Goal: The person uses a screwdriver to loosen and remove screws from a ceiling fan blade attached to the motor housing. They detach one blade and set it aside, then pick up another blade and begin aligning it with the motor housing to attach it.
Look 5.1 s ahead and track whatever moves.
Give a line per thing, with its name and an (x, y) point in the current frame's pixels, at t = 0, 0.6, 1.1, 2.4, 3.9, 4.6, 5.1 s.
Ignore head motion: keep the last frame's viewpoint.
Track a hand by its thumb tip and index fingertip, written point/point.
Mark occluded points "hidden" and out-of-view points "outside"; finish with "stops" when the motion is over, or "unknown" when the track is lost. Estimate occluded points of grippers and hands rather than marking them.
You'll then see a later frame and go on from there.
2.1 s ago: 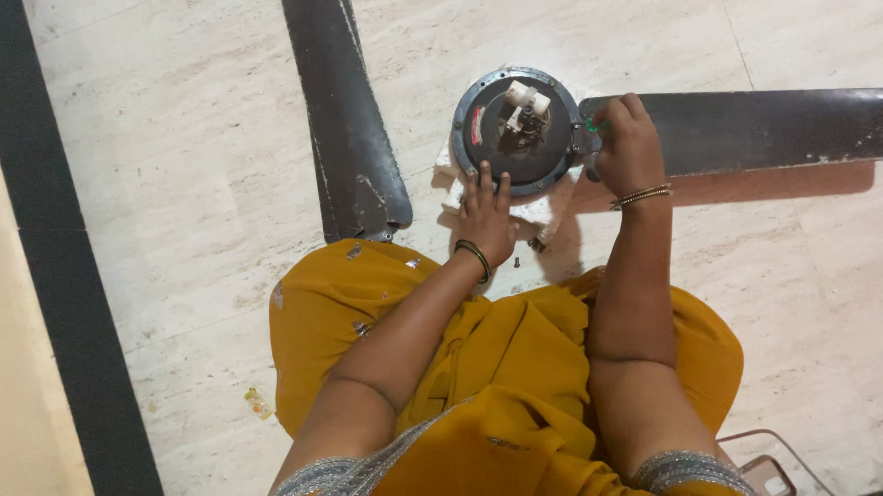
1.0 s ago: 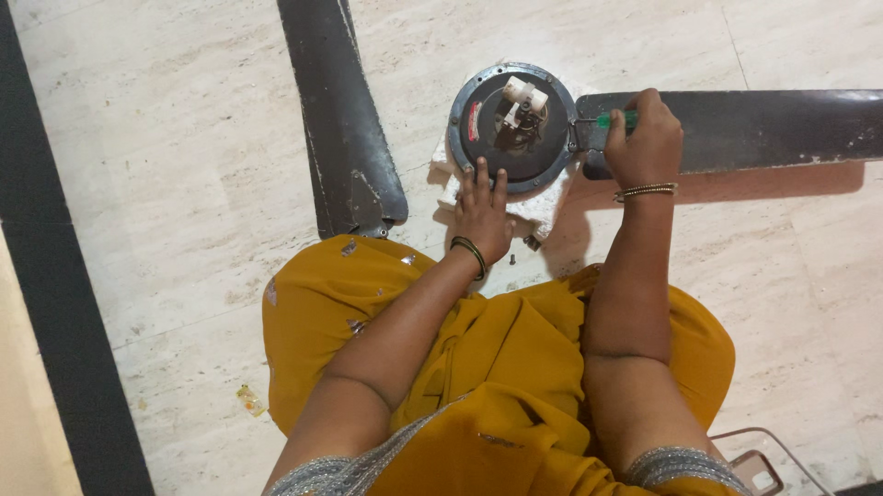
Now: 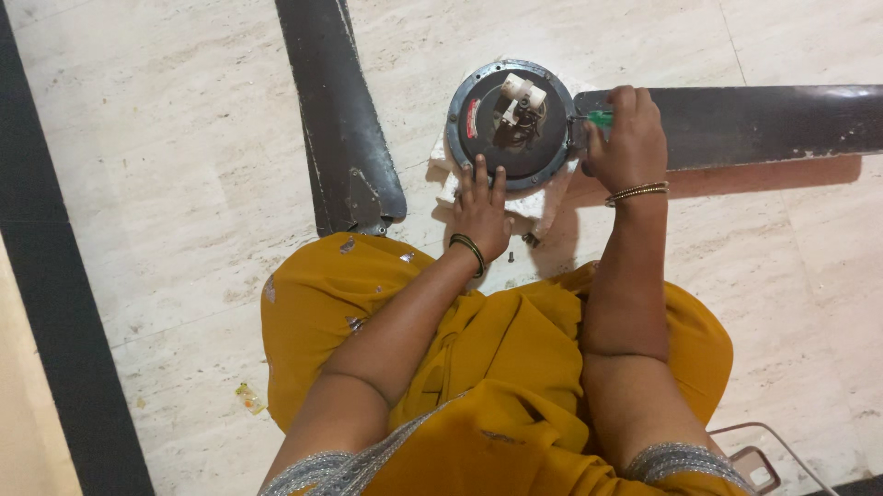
green-handled screwdriver: (600, 118) (603, 121) (602, 118) (637, 24) (621, 107) (614, 108) (614, 106)
right hand: (592, 125)/(613, 105) (606, 110)/(622, 111) (604, 109)/(621, 107) (619, 60)/(630, 34) (634, 95)/(652, 82) (627, 95)/(646, 82) (624, 94)/(645, 83)

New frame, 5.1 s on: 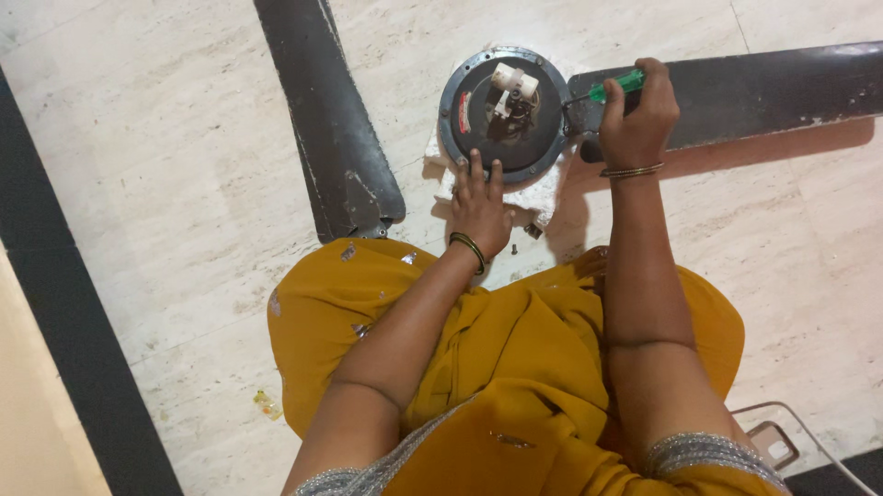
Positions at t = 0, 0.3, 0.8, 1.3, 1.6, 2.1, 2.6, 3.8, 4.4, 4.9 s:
green-handled screwdriver: (603, 91) (598, 89) (591, 94) (586, 94) (591, 96) (593, 93) (598, 98) (591, 100) stops
right hand: (612, 78)/(633, 65) (603, 76)/(629, 59) (591, 88)/(603, 68) (591, 94)/(599, 69) (591, 88)/(612, 71) (595, 85)/(613, 71) (586, 95)/(605, 80) (588, 110)/(604, 97) (601, 97)/(601, 92) (595, 91)/(606, 94)

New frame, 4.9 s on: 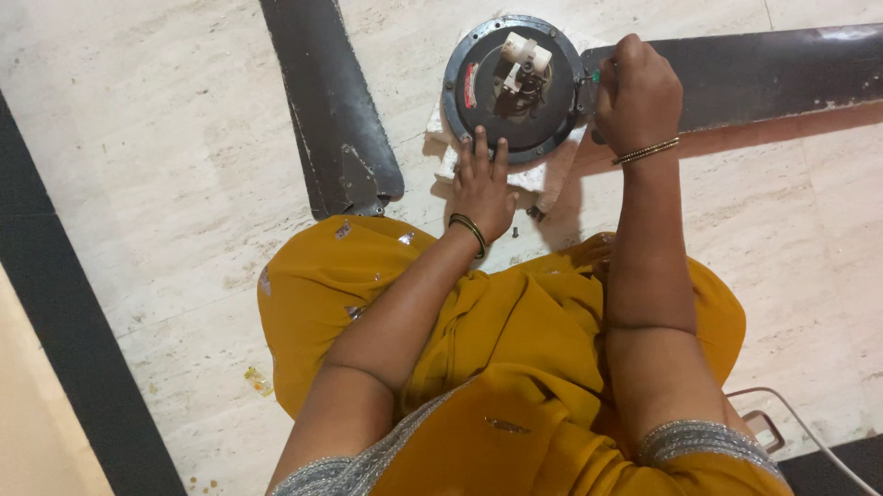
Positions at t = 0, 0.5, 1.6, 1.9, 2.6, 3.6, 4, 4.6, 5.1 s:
right hand: (609, 65)/(621, 69) (625, 87)/(618, 81) (617, 82)/(621, 77) (607, 87)/(600, 88) (620, 76)/(632, 72) (619, 86)/(619, 86) (624, 82)/(621, 77) (606, 117)/(609, 90) (619, 87)/(616, 82)

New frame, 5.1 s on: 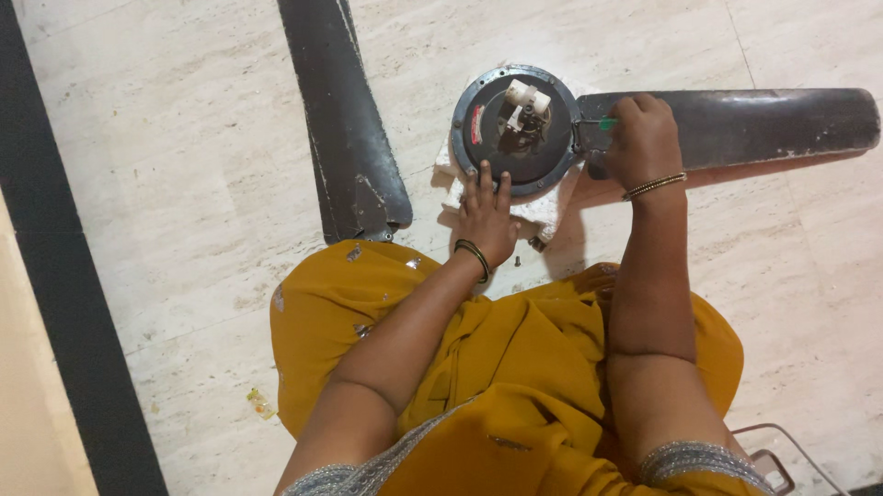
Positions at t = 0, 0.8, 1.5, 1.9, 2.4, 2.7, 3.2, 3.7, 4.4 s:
green-handled screwdriver: (607, 124) (602, 122) (607, 109) (605, 111) (609, 106) stops
right hand: (619, 129)/(615, 125) (609, 122)/(612, 121) (610, 102)/(624, 83) (616, 108)/(628, 90) (610, 100)/(625, 88) (615, 107)/(611, 90) (618, 95)/(635, 79) (616, 99)/(624, 79) (616, 98)/(632, 80)

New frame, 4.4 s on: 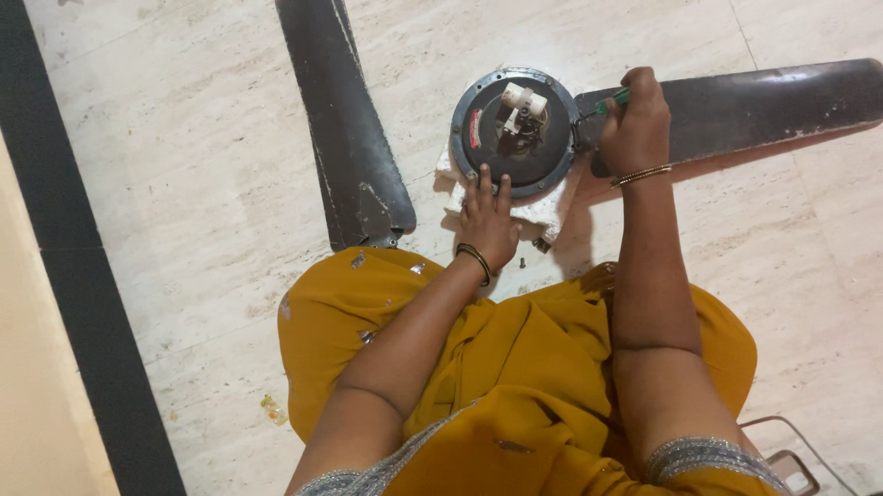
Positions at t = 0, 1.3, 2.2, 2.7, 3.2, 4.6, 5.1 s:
right hand: (612, 100)/(627, 83) (610, 104)/(629, 69) (609, 107)/(613, 80) (615, 111)/(612, 85) (602, 96)/(613, 91) (618, 98)/(623, 73) (646, 95)/(631, 77)

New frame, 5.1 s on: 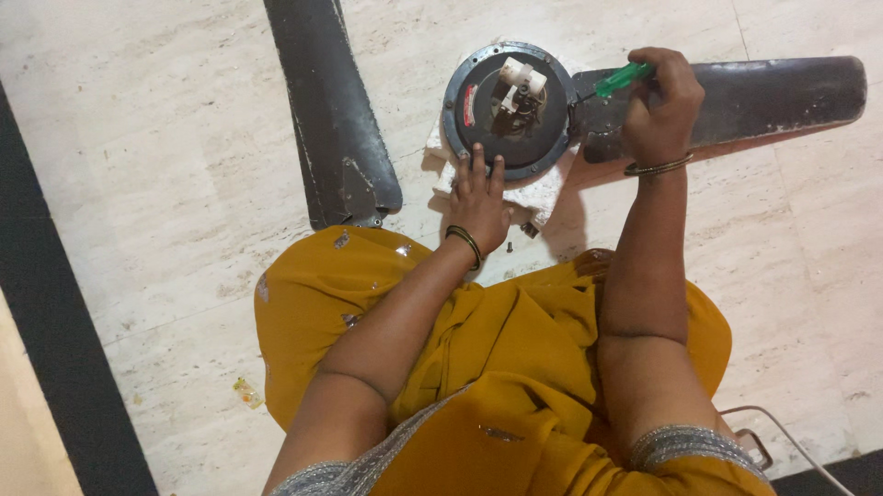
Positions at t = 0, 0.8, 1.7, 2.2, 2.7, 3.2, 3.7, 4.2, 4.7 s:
right hand: (644, 74)/(632, 53) (652, 85)/(639, 56) (616, 63)/(630, 50) (642, 75)/(631, 48) (624, 69)/(632, 46) (616, 72)/(624, 51) (634, 79)/(631, 50) (606, 76)/(620, 53) (631, 75)/(627, 49)

